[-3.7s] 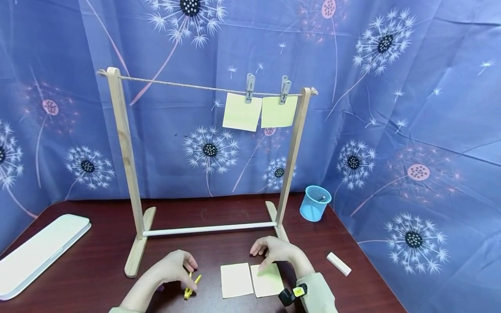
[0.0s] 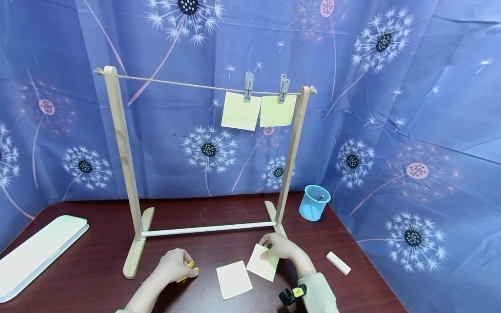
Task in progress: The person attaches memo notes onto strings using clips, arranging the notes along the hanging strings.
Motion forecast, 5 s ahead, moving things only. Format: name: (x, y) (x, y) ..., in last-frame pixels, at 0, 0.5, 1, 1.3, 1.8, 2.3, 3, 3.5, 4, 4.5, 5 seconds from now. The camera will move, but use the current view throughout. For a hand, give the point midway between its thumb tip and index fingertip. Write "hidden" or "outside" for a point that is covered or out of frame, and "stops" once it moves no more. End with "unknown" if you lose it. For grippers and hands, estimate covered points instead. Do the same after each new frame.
yellow clothespin: (188, 270) (188, 270) (187, 269) (189, 260) (185, 239) (180, 217) (178, 177) (189, 140) (196, 100) (200, 73) (213, 69)
yellow memo note: (263, 263) (265, 261) (263, 256) (258, 249) (239, 232) (228, 214) (212, 183) (205, 155) (203, 134) (204, 122) (205, 115)
left hand: (197, 270) (196, 269) (198, 265) (198, 256) (193, 237) (188, 215) (186, 175) (197, 140) (204, 101) (206, 68) (218, 60)
right hand: (263, 253) (264, 251) (264, 245) (260, 238) (245, 224) (236, 206) (222, 175) (215, 148) (215, 128) (218, 115) (220, 109)

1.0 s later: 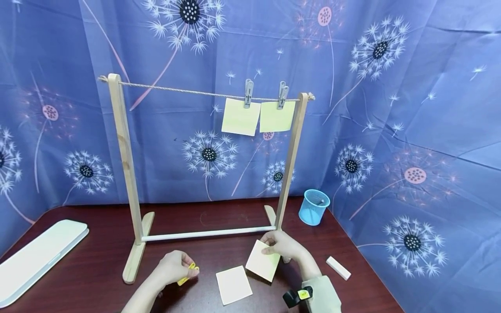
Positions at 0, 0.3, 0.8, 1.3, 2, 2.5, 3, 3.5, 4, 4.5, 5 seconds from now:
yellow clothespin: (187, 273) (188, 264) (185, 243) (180, 221) (179, 181) (190, 144) (197, 105) (201, 80) (214, 75) (211, 80) (210, 85)
yellow memo note: (263, 260) (258, 253) (239, 236) (228, 218) (211, 187) (205, 159) (203, 139) (204, 127) (205, 120) stops
left hand: (197, 269) (198, 261) (193, 241) (188, 218) (186, 179) (198, 144) (205, 107) (207, 74) (218, 67) (217, 65) (215, 70)
right hand: (263, 250) (260, 242) (245, 228) (236, 210) (222, 179) (215, 152) (215, 133) (218, 120) (220, 114) stops

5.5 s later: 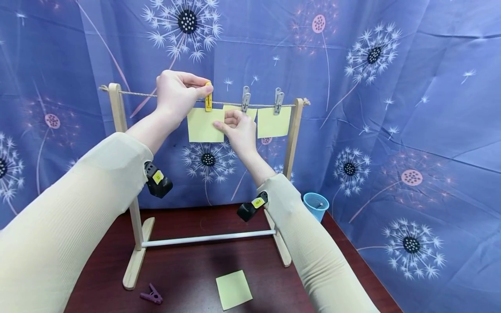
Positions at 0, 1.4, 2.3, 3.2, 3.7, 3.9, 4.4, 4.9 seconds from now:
left hand: (213, 83) (214, 88) (214, 88) (204, 94) (192, 110) (190, 122) (186, 171) (181, 227)
right hand: (220, 119) (220, 119) (217, 135) (217, 153) (222, 171) (224, 179) (225, 207) (228, 233)

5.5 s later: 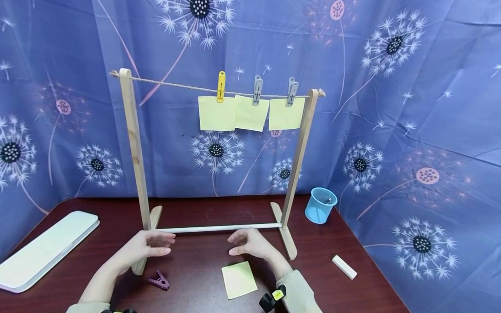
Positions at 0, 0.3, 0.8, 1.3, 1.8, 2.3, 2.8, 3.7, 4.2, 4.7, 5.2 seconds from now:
purple clothespin: (159, 281) (159, 281) (159, 281) (161, 281) (161, 282) (164, 277) (171, 270) (172, 270) (171, 269) (172, 269) (177, 262)
left hand: (174, 243) (170, 255) (165, 268) (165, 275) (161, 278) (164, 276) (170, 271) (170, 273) (169, 273) (169, 274) (176, 264)
right hand: (231, 247) (232, 251) (237, 258) (237, 267) (237, 271) (237, 269) stops

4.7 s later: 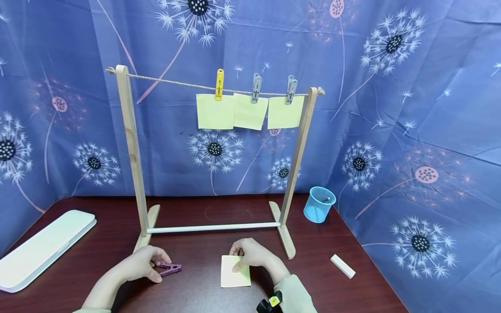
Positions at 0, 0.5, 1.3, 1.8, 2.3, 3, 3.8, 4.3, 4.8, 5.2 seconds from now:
purple clothespin: (170, 269) (175, 261) (175, 246) (171, 238) (165, 226) (157, 214) (160, 183) (174, 158) (179, 121) (173, 86)
yellow memo note: (236, 271) (236, 270) (235, 271) (236, 270) (236, 270) (230, 258) (202, 205) (191, 167) (180, 150) (176, 132)
left hand: (167, 274) (174, 263) (176, 241) (171, 232) (164, 220) (158, 207) (164, 180) (177, 153) (183, 118) (177, 81)
right hand: (235, 265) (235, 265) (235, 265) (235, 265) (235, 260) (229, 250) (209, 199) (199, 161) (192, 145) (191, 126)

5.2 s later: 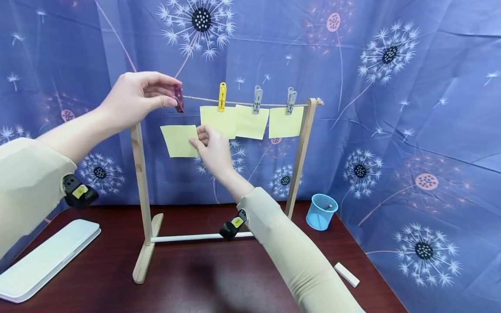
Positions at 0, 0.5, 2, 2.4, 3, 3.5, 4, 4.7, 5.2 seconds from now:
purple clothespin: (179, 98) (170, 78) (173, 84) (175, 86) (176, 90) (177, 93) stops
yellow memo note: (180, 141) (178, 122) (177, 118) stops
left hand: (182, 93) (174, 70) (178, 67) (180, 69) (181, 73) (183, 77) (185, 80) stops
right hand: (194, 135) (193, 119) (193, 115) (193, 116) (193, 116) (194, 115) (193, 114) (195, 115) (197, 119)

